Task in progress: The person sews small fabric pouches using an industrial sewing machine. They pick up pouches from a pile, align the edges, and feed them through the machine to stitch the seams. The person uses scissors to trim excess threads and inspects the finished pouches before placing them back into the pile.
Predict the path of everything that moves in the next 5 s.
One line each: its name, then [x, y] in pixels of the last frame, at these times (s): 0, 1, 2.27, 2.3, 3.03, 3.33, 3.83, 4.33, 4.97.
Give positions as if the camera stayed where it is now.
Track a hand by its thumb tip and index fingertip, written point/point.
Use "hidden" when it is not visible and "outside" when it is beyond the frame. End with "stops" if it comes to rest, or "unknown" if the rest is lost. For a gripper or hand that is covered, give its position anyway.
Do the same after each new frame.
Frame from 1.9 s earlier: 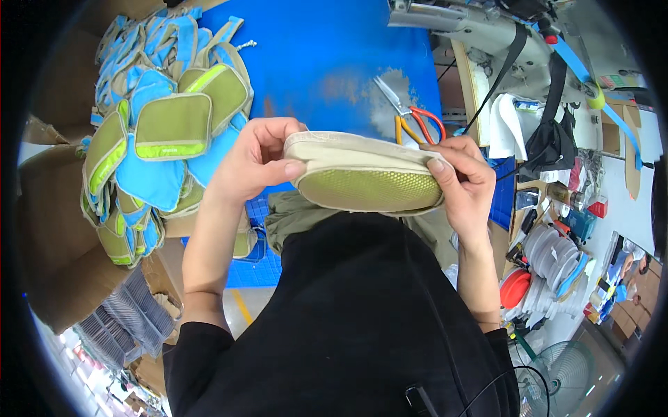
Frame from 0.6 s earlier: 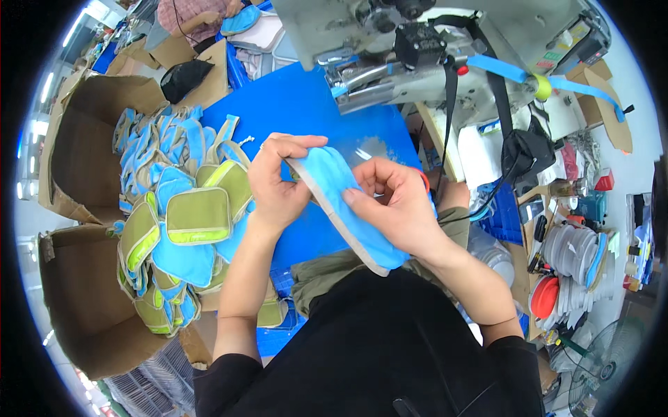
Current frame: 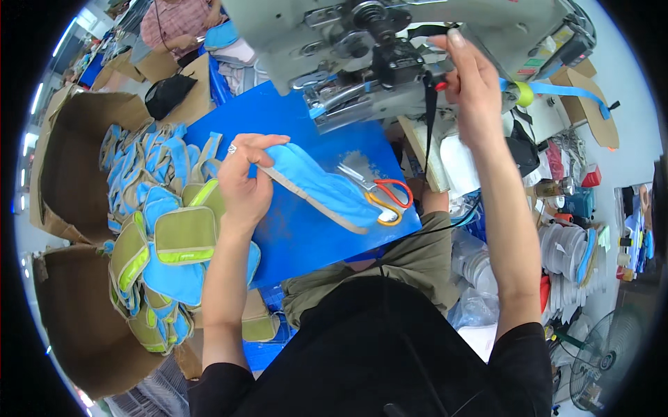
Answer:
green pouch with blue lining: [318, 190] [315, 163] [323, 154] [322, 154] [316, 145] [314, 143] [310, 131] [310, 123] [317, 118]
left hand: [265, 154]/[265, 164] [272, 114]/[275, 110] [318, 126]/[306, 116] [319, 126]/[307, 115] [325, 127]/[315, 111] [323, 126]/[313, 108] [322, 125]/[312, 106] [318, 120]/[309, 100] [304, 97]/[312, 96]
right hand: [450, 40]/[432, 48] [324, 158]/[321, 153] [330, 159]/[323, 153] [330, 160]/[324, 153] [330, 155]/[324, 147] [328, 153]/[324, 144] [325, 144]/[322, 137] [320, 138]/[319, 128] unknown

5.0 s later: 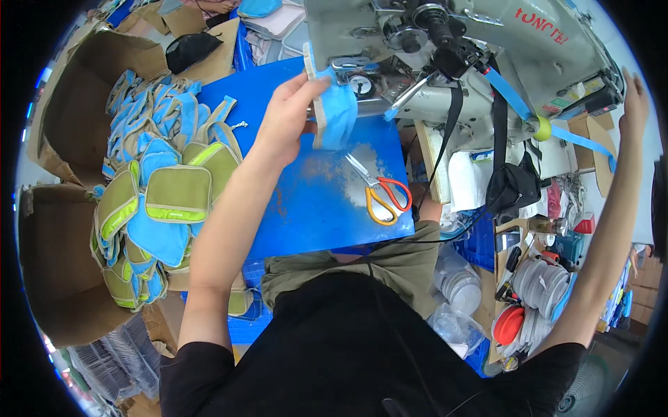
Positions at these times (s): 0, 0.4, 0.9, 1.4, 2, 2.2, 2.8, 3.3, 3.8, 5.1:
green pouch with blue lining: [333, 104] [302, 109] [263, 158] [257, 153] [255, 212] [255, 216] [301, 231] [321, 278] [317, 272] [331, 277]
red and yellow handled scissors: [377, 187] [377, 187] [363, 187] [349, 207] [356, 200] [354, 193] stops
left hand: [325, 81]/[333, 82] [298, 112]/[312, 115] [271, 173]/[282, 169] [272, 173]/[281, 169] [207, 212]/[234, 187] [204, 216]/[232, 188] [264, 229]/[250, 212] [288, 272]/[292, 257] [285, 268]/[296, 280] [330, 273]/[344, 280]

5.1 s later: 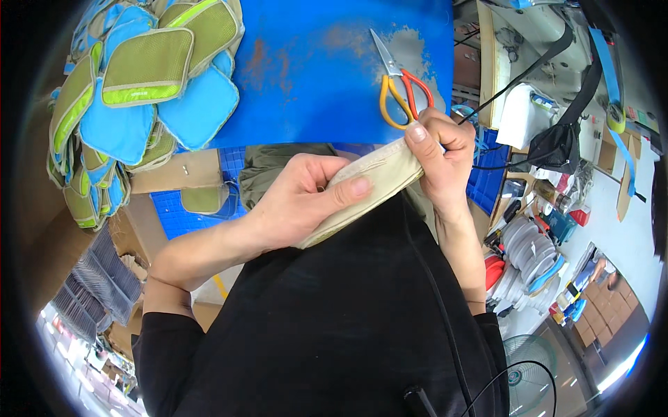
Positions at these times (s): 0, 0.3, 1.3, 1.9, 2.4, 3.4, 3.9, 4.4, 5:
green pouch with blue lining: [367, 188] [369, 183] [331, 14] outside stops
red and yellow handled scissors: [398, 80] [398, 80] [395, 82] [393, 89] [392, 90] [498, 70] [469, 65] [464, 60] [461, 58]
metal swing-arm binding tape guide: [538, 1] [538, 1] [538, 1] outside outside outside stops
left hand: [370, 182]/[379, 193] [363, 178]/[375, 191] outside [520, 13]/outside outside outside outside outside outside
right hand: [404, 128]/[430, 158] [410, 118]/[427, 151] [426, 91]/[426, 74] [406, 113]/[421, 90] [396, 116]/[415, 87] [560, 105]/[503, 26] [488, 71]/[488, 20] [487, 59]/[486, 15] [473, 50]/[483, 15]

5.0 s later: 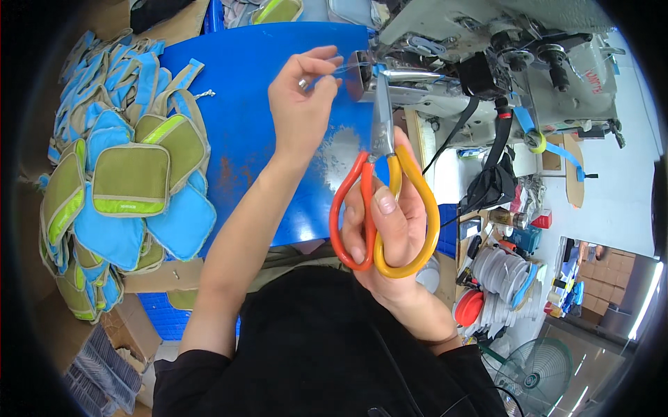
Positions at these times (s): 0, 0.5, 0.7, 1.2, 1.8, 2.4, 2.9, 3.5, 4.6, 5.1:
red and yellow handled scissors: [382, 167] [391, 167] [386, 164] [377, 165] [381, 186] [347, 174] [342, 169] [340, 172] [350, 176] [350, 176]
blue and khaki zippered fabric loop: hidden hidden hidden hidden hidden hidden hidden [115, 89] [110, 82] [241, 193]
left hand: [333, 73]/[336, 67] [370, 75]/[363, 77] [369, 76]/[363, 80] [372, 73]/[364, 77] [340, 83]/[335, 77] outside [200, 163]/[197, 151] [121, 87]/[110, 86] [57, 112]/[70, 89] [167, 173]/[238, 152]
right hand: [379, 189]/[391, 135] [404, 191]/[395, 136] [388, 189]/[391, 133] [364, 198]/[392, 137] [387, 220]/[387, 156] [348, 198]/[348, 166] [353, 202]/[350, 179] [337, 214]/[333, 198] [287, 224]/[284, 181] [250, 283]/[239, 259]

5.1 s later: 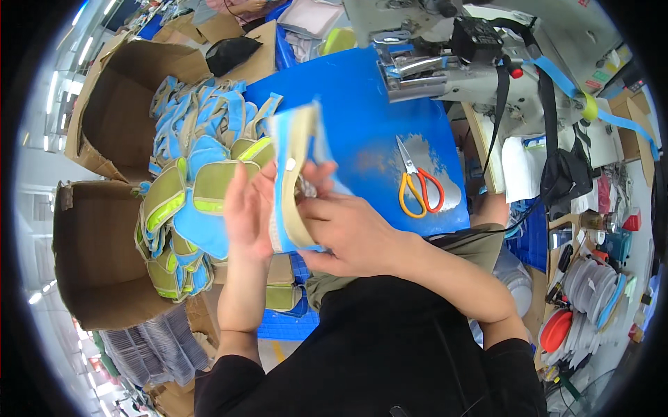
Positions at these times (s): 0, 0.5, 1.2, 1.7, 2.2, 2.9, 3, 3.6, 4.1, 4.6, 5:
blue and khaki zippered fabric loop: [297, 179] [309, 185] [355, 186] [343, 187] [343, 188] [354, 203] [363, 212] [372, 233] [373, 230] stops
left hand: [241, 163]/[292, 149] [240, 111]/[263, 97] [313, 153]/[340, 142] [288, 150]/[305, 129] [285, 155]/[296, 130] [297, 185]/[310, 179] [309, 221]/[309, 222] [365, 246]/[358, 231] [361, 238]/[353, 228] [359, 236]/[361, 220] [351, 233]/[353, 219]
right hand: [305, 255]/[297, 233] [335, 282]/[347, 271] [364, 229]/[365, 226] [376, 225]/[375, 182] [374, 225]/[373, 202] [376, 227]/[386, 220] [384, 230]/[390, 220] [391, 239]/[393, 230] [382, 242]/[383, 227] [384, 239]/[388, 229] [388, 238]/[387, 221]

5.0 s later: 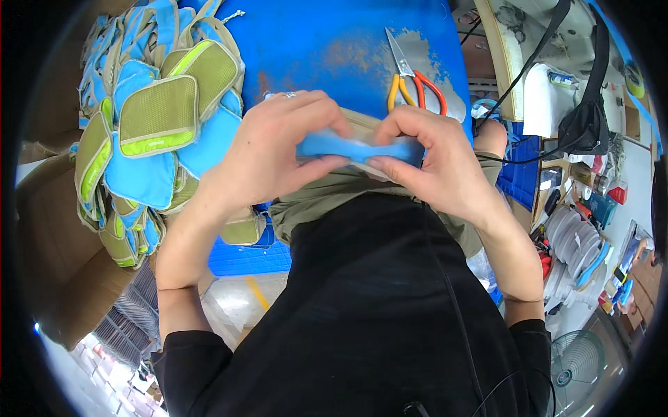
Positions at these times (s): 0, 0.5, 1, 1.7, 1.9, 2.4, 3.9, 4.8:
blue and khaki zippered fabric loop: [358, 146] [362, 148] [363, 150] [361, 176] [351, 179] [367, 174] [355, 170] [325, 142]
left hand: [327, 158]/[331, 137] [326, 161]/[334, 147] [326, 165]/[336, 151] [341, 200]/[341, 184] [356, 209]/[362, 187] [354, 186]/[352, 177] [345, 168]/[329, 148] [128, 132]/[115, 125]
right hand: [384, 167]/[384, 141] [388, 169]/[386, 150] [377, 175]/[394, 163] [380, 200]/[390, 189] [379, 206]/[386, 193] [383, 192]/[392, 180] [374, 177]/[377, 174] [368, 182]/[358, 179]

